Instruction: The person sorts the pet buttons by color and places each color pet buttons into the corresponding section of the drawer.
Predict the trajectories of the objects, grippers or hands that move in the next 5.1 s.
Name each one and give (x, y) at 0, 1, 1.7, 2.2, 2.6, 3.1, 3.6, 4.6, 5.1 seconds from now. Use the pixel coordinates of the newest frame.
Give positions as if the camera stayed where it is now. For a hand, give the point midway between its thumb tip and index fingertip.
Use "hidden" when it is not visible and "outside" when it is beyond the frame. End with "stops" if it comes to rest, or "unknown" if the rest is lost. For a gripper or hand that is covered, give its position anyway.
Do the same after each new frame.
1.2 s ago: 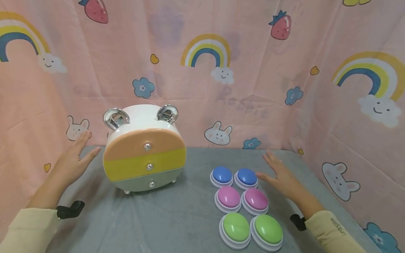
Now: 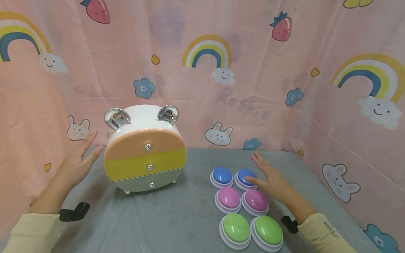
left hand: (106, 137) (109, 138) (110, 137) (111, 136) (113, 136) (114, 138) (117, 139) stops
right hand: (253, 166) (245, 167) unknown

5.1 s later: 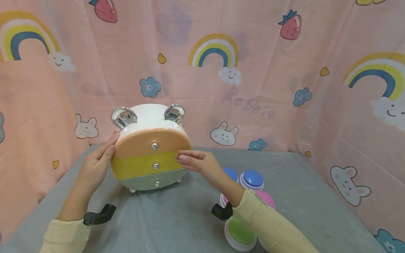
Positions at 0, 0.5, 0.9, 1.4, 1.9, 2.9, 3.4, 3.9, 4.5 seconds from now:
orange drawer with silver knob: (153, 142) (153, 142) (153, 142) (153, 142) (152, 142) (152, 143) (152, 145) (153, 148) (153, 152)
right hand: (184, 155) (175, 151) (169, 148) (160, 147) (158, 146) (158, 145) (159, 149) (160, 154) (161, 160)

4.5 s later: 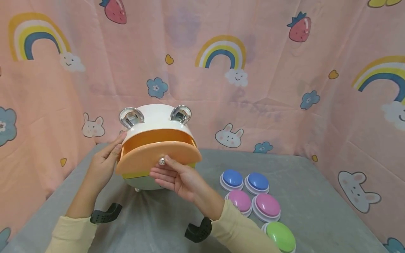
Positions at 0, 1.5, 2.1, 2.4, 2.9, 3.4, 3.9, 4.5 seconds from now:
orange drawer with silver knob: (159, 152) (159, 160) stops
right hand: (167, 160) (165, 171) (165, 174) (164, 174) (165, 174) (165, 174) (165, 178) (216, 182)

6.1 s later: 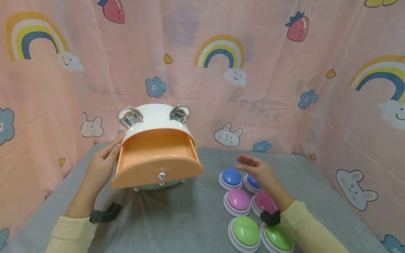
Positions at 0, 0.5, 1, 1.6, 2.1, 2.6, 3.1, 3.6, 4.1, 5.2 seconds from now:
blue pet button: (231, 179) (231, 179) (231, 179) (231, 179) (230, 177) (230, 177) (231, 176) (232, 168) (230, 161) (225, 149)
right hand: (243, 160) (239, 165) (237, 168) (235, 172) (235, 174) (235, 176) (235, 175) (238, 165) (236, 157) (233, 146)

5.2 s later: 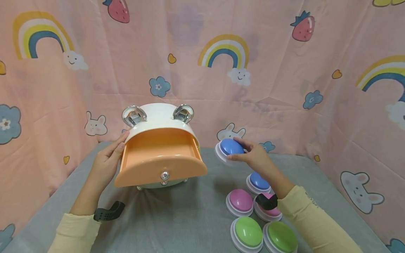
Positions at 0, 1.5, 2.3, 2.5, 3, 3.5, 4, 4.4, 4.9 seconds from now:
blue pet button: (230, 150) (199, 131) (174, 133) (169, 133) (157, 137) (150, 144) (149, 147) (149, 149) (146, 152)
right hand: (236, 146) (206, 127) (180, 128) (176, 129) (164, 134) (157, 139) (155, 144) (154, 146) (152, 148)

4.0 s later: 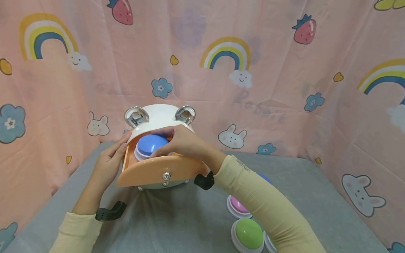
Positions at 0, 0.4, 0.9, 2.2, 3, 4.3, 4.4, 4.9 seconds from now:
blue pet button: (151, 148) (151, 150) (148, 152) (145, 155) stops
right hand: (157, 144) (156, 147) (154, 148) (150, 151) (152, 151) (234, 146) (238, 149) (256, 161)

